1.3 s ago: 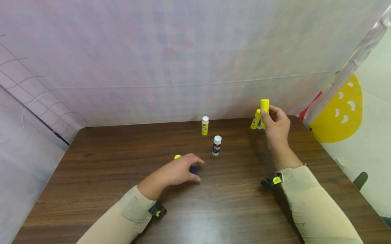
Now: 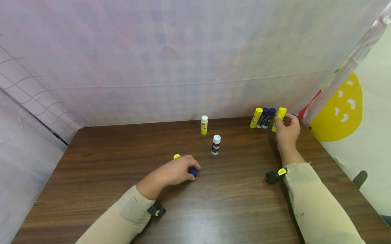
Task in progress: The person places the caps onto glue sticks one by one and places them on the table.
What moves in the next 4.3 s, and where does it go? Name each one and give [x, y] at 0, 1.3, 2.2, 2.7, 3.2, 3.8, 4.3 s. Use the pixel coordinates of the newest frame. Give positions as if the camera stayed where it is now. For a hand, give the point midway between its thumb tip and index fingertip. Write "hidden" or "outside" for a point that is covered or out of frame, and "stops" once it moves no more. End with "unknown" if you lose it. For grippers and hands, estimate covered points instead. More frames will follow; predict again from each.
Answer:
dark blue cap: [193, 171] [194, 171] [196, 169] [197, 168] [197, 167] stops
left hand: [203, 173] [205, 172] [207, 168] [207, 167] stops

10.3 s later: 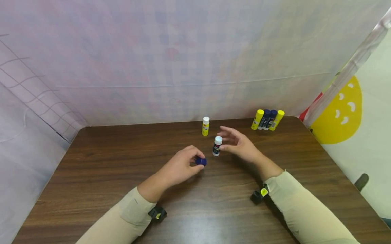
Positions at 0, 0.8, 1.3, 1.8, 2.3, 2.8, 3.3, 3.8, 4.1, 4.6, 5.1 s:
dark blue cap: [201, 162] [202, 162] [201, 163] [202, 162] [202, 162] [202, 159] [201, 156] [200, 153] [201, 153] [200, 151] [200, 150]
dark blue glue stick body: [218, 146] [217, 146] [217, 146] [217, 146] [217, 146] [217, 147] [216, 147] [215, 148] [214, 150] [213, 152] [213, 154]
left hand: [210, 162] [210, 162] [210, 163] [211, 163] [210, 162] [210, 160] [210, 156] [208, 154] [209, 154] [207, 151] [207, 151]
right hand: [225, 137] [222, 144] [222, 144] [222, 144] [222, 144] [221, 145] [220, 145] [218, 147] [217, 149] [215, 151] [213, 153]

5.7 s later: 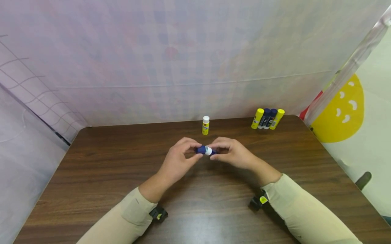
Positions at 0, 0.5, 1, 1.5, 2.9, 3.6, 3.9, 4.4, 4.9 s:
dark blue cap: [201, 150] [202, 150] [203, 152] [203, 152] [204, 152] [205, 149] [209, 143] [217, 132] [232, 118]
dark blue glue stick body: [213, 153] [214, 154] [214, 154] [214, 153] [215, 154] [216, 149] [221, 145] [227, 136] [238, 126]
left hand: [208, 150] [208, 150] [208, 151] [209, 152] [210, 150] [209, 148] [206, 146] [203, 142] [200, 141]
right hand: [213, 153] [213, 154] [214, 154] [214, 154] [213, 154] [216, 150] [220, 146] [227, 136] [238, 126]

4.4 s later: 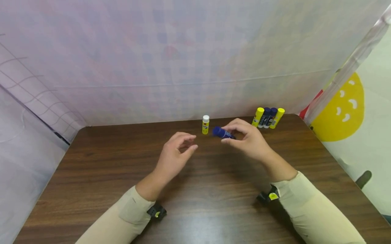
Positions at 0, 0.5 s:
dark blue cap: [218, 131] [232, 117]
dark blue glue stick body: [227, 136] [238, 126]
right hand: [227, 136] [238, 125]

